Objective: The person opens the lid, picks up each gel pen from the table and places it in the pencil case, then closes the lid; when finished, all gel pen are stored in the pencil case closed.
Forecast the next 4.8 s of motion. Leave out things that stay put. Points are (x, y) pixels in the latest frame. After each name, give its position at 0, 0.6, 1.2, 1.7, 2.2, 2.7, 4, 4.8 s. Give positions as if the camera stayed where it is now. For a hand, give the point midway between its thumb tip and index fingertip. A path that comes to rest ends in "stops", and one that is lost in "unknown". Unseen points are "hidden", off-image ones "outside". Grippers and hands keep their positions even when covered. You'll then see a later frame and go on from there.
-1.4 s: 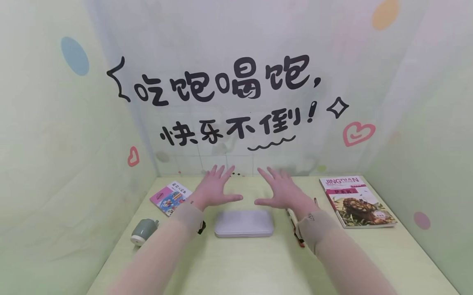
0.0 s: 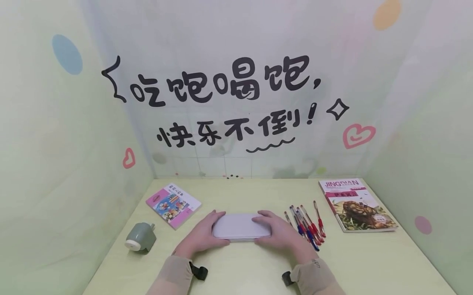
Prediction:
lavender pencil case: (241, 226) (242, 226) (243, 224) (244, 218) stops
red gel pen: (319, 220) (319, 220) (319, 220) (319, 220) (319, 220) hidden (315, 213) (257, 215)
right hand: (255, 230) (256, 227) (262, 205) (261, 193) (261, 193) (291, 199) (324, 224) (269, 220)

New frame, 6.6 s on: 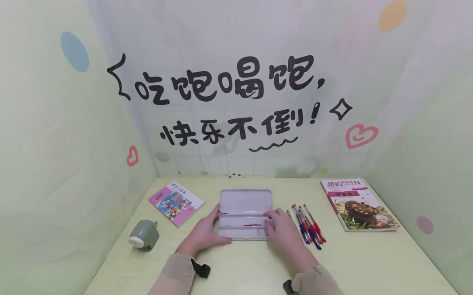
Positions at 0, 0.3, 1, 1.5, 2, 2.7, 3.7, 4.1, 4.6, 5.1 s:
red gel pen: (313, 221) (313, 220) (313, 219) (312, 219) (311, 217) (269, 211) (240, 222) stops
right hand: (265, 220) (292, 217) (320, 225) (321, 229) (320, 227) (279, 219) (247, 225) (247, 226) (247, 225) (271, 215)

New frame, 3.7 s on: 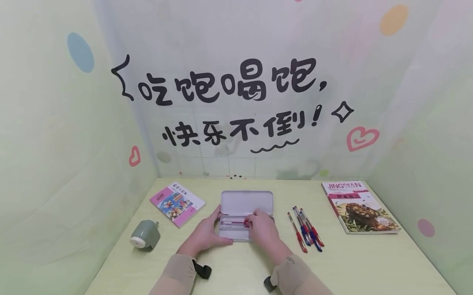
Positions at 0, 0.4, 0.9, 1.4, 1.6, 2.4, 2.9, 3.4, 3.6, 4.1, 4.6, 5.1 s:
red gel pen: (311, 226) (311, 226) (311, 226) (311, 226) (311, 226) (309, 223) (310, 223) (308, 221) (302, 216) (276, 211) (245, 217) (241, 221)
right hand: (248, 226) (248, 227) (249, 226) (273, 217) (287, 217) (316, 228) (317, 234) (316, 231) (310, 226) (285, 218) (257, 222) (248, 224)

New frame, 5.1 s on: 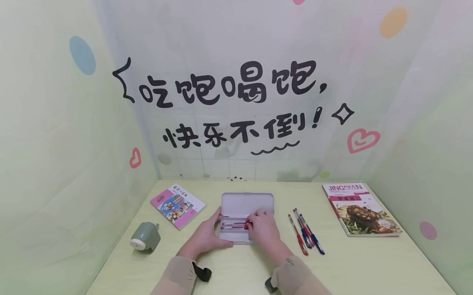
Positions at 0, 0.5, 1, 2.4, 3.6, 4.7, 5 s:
blue gel pen: (313, 234) (313, 234) (313, 234) (310, 231) (291, 218) (240, 225) (241, 226)
right hand: (249, 226) (246, 226) (249, 224) (318, 236) (300, 225) (249, 229) (248, 229)

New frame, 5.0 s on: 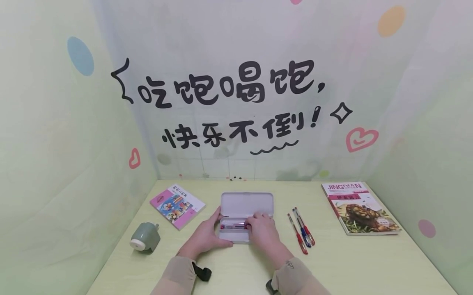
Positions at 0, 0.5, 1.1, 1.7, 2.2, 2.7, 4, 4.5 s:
red gel pen: (305, 227) (305, 227) (305, 227) (305, 227) (304, 225) (304, 223) (244, 220) (242, 222)
right hand: (248, 228) (248, 226) (281, 220) (308, 226) (311, 234) (312, 233) (259, 225) (252, 225)

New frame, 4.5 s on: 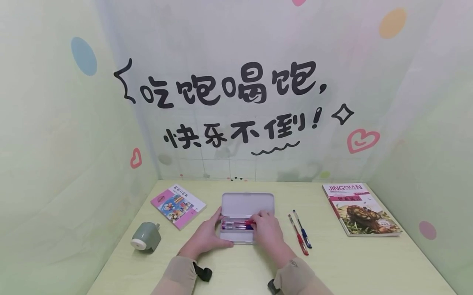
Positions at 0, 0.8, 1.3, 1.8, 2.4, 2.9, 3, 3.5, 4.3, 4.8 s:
blue gel pen: (303, 229) (303, 229) (303, 229) (303, 229) (302, 226) (301, 224) (300, 222) (279, 215) (241, 222) (241, 224)
right hand: (253, 225) (257, 221) (289, 219) (303, 225) (306, 232) (307, 232) (307, 230) (286, 221) (249, 227) (246, 229)

